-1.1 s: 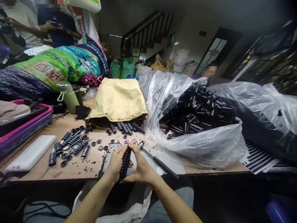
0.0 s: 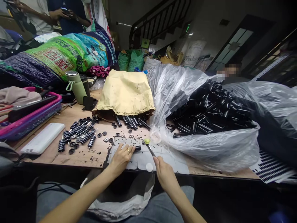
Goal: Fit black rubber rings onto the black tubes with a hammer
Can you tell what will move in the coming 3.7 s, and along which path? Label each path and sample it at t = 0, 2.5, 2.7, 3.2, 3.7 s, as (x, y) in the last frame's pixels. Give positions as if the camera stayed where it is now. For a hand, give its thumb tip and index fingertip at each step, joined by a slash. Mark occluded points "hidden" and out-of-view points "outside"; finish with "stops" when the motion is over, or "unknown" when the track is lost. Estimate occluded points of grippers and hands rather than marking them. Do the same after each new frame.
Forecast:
small hammer with black handle: (156, 159) (162, 151) stops
small bottle with purple cap: hidden hidden (17, 136) (55, 202) (69, 214)
right hand: (154, 158)/(155, 166) (114, 171)/(110, 167) (97, 169)/(95, 161) (58, 214)/(60, 214) (67, 203)/(82, 206)

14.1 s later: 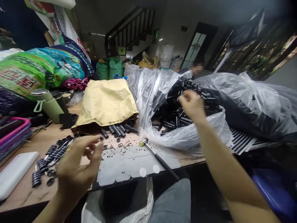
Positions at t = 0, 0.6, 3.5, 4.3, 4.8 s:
black plastic tube: hidden hidden (113, 166) (124, 159) (126, 160)
ribbed black ring roller: hidden hidden (106, 162) (122, 158) hidden
left hand: (105, 149)/(104, 141) (114, 153)/(112, 146) (108, 144)/(111, 145) (125, 159)/(125, 153) unknown
right hand: (172, 104)/(172, 102) (130, 138)/(131, 137) (109, 194)/(115, 144) (119, 173)/(125, 148) (93, 161)/(84, 141)

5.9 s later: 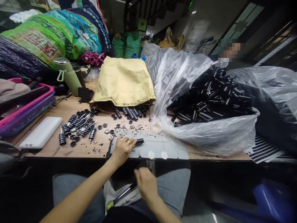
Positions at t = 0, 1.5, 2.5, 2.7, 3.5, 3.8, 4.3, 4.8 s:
small hammer with black handle: (131, 188) (137, 156) (166, 147) stops
black plastic tube: hidden hidden hidden hidden (136, 141) (136, 147) (132, 149) (134, 141)
ribbed black ring roller: hidden hidden (120, 114) (121, 133) (125, 140) (126, 146) (129, 150) hidden
left hand: (131, 144)/(137, 140) (142, 152)/(143, 139) (122, 116)/(121, 110) (127, 122)/(125, 119) (130, 132)/(132, 132) (130, 133)/(134, 131) (134, 135)/(135, 136) (131, 145)/(135, 137)
right hand: (139, 167)/(140, 172) (133, 154)/(135, 161) (177, 114)/(175, 118) unknown

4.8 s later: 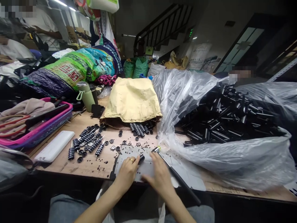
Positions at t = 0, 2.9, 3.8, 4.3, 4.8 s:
black plastic tube: hidden hidden (188, 143) (145, 151) (144, 156)
ribbed black ring roller: hidden hidden (143, 151) (137, 158) (137, 159)
left hand: (136, 165)/(141, 156) (112, 185)/(116, 172) (137, 157)/(140, 149) (142, 147)/(141, 151) (141, 159)/(143, 154)
right hand: (148, 171)/(152, 157) (128, 141)/(131, 136) (186, 133)/(185, 136) (150, 162)/(144, 160) (145, 156)/(144, 149)

